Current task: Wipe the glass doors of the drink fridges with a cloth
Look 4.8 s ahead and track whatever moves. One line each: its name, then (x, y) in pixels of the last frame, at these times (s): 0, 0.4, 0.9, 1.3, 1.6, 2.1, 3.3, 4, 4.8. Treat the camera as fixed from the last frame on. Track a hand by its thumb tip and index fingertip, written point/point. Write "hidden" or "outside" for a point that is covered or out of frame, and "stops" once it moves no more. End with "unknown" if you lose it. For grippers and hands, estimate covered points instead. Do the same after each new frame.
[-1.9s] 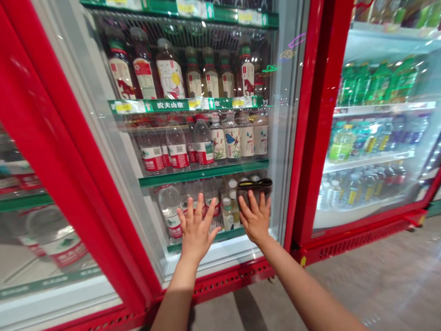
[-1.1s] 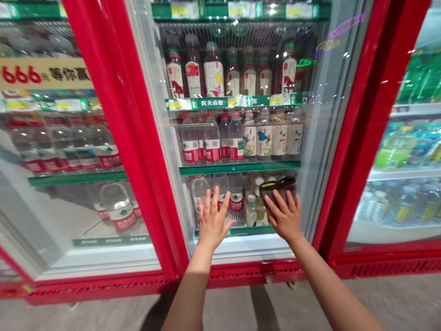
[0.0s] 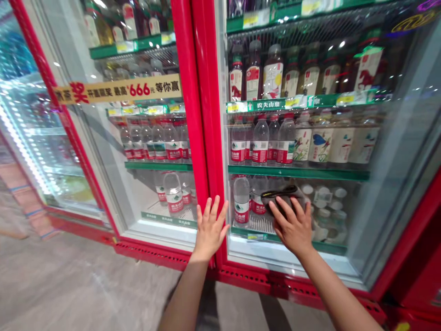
dark gray cloth: (283, 199) (263, 219) (240, 217) (239, 196) (224, 192) (220, 159) (242, 197) (259, 208) (274, 224)
left hand: (228, 223)/(227, 202) (222, 217)/(215, 199) (222, 223)/(216, 202) unknown
right hand: (273, 218)/(269, 203) (263, 232)/(249, 223) (247, 230)/(230, 223) (235, 212)/(219, 204) (229, 208)/(213, 200) (219, 175)/(201, 165) (235, 218)/(221, 209) (255, 227)/(243, 214) (278, 241)/(264, 231)

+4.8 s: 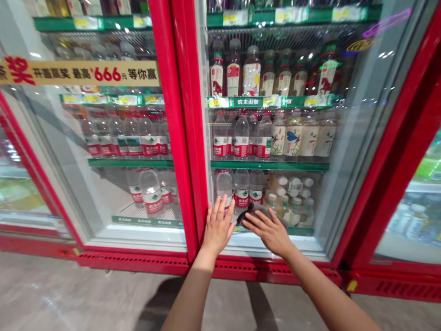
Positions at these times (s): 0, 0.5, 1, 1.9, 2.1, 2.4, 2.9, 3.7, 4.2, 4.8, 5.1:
dark gray cloth: (255, 215) (277, 207) (301, 199) (352, 203) (342, 235) (352, 207) (328, 220) (311, 234) (287, 229) (278, 233) (264, 214)
left hand: (234, 221)/(235, 202) (256, 222)/(259, 201) (274, 225)/(278, 203) (288, 224)/(302, 208) (288, 224)/(303, 209) (289, 225)/(303, 210) (282, 228)/(297, 213) (266, 233)/(272, 214) (250, 231)/(254, 210) (230, 229)/(237, 209) (216, 231)/(220, 210)
right hand: (259, 230)/(246, 222) (280, 225)/(269, 215) (296, 218)/(291, 204) (337, 214)/(347, 199) (336, 230)/(355, 219) (339, 214)/(356, 202) (311, 226)/(327, 214) (312, 244)/(296, 236) (289, 241)/(273, 235) (281, 244)/(263, 239) (261, 230)/(249, 219)

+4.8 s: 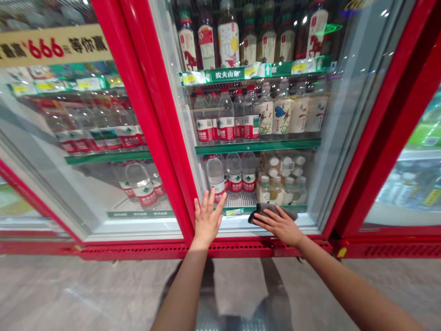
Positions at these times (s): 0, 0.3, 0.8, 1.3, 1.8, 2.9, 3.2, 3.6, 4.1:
dark gray cloth: (269, 213) (253, 197) (240, 199) (221, 197) (221, 223) (222, 234) (220, 210) (228, 228) (247, 234)
left hand: (221, 215)/(225, 195) (207, 218)/(208, 198) (199, 222)/(190, 202) (200, 226)/(190, 205) (195, 233)/(185, 211) (198, 245)/(184, 221) (203, 242)/(196, 218) (207, 238)/(201, 216) (215, 235)/(213, 213)
right hand: (272, 224)/(254, 221) (252, 212)/(238, 203) (237, 216)/(223, 207) (222, 214)/(209, 206) (216, 236)/(205, 234) (216, 248)/(202, 247) (216, 226)/(203, 218) (224, 239)/(213, 238) (244, 244)/(231, 243)

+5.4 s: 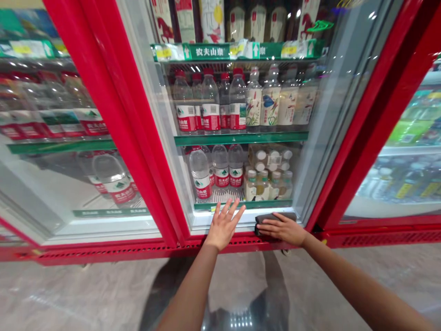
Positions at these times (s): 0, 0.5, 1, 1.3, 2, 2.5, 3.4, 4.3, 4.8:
dark gray cloth: (274, 222) (287, 197) (309, 193) (299, 223) (264, 215) (218, 229) (189, 223) (80, 8) outside
left hand: (234, 222)/(244, 207) (244, 219)/(255, 204) (249, 219)/(260, 204) (248, 220)/(260, 205) (220, 227)/(230, 210) (179, 237)/(186, 218) (150, 243)/(154, 216) (125, 119)/(104, 74) (71, 10)/outside
right hand: (273, 230)/(259, 232) (276, 206)/(284, 192) (300, 198)/(315, 186) (299, 222)/(319, 218) (251, 221)/(262, 210) (215, 241)/(201, 230) (179, 240)/(166, 238) (97, 55)/(62, 33) outside

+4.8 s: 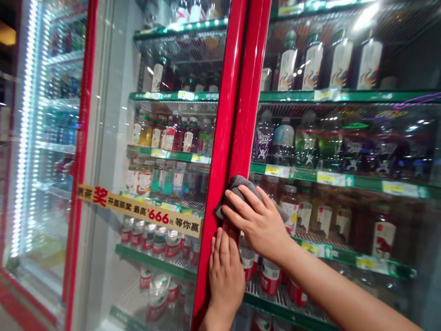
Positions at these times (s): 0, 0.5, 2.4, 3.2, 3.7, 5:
dark gray cloth: (236, 196) (240, 85) outside hidden hidden hidden
red-framed glass fridge door: (334, 195) (334, 195) (347, 192) outside hidden hidden
left hand: (231, 254)/(234, 233) (232, 150)/(238, 125) (198, 50)/(224, 28) unknown
right hand: (237, 220)/(222, 209) (238, 106)/(226, 96) outside unknown

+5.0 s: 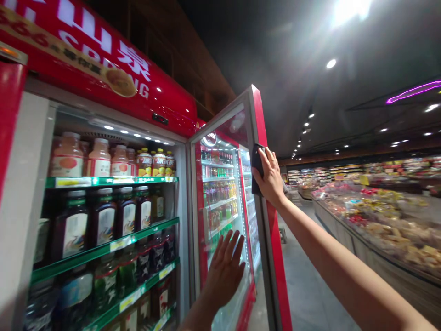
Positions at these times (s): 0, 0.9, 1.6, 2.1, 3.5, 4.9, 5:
dark gray cloth: (258, 168) (271, 171) (270, 140) (272, 172) hidden (252, 156) (241, 162)
red-framed glass fridge door: (233, 262) (229, 228) (229, 198) (224, 197) (220, 199) (222, 202) (222, 202)
left hand: (238, 260)/(244, 240) (239, 224)/(242, 209) (245, 194)/(248, 186) (245, 187)/(244, 177) (234, 192)/(231, 183) stops
right hand: (254, 170)/(259, 150) (268, 171)/(270, 156) (268, 142)/(267, 130) (271, 171)/(270, 161) unknown

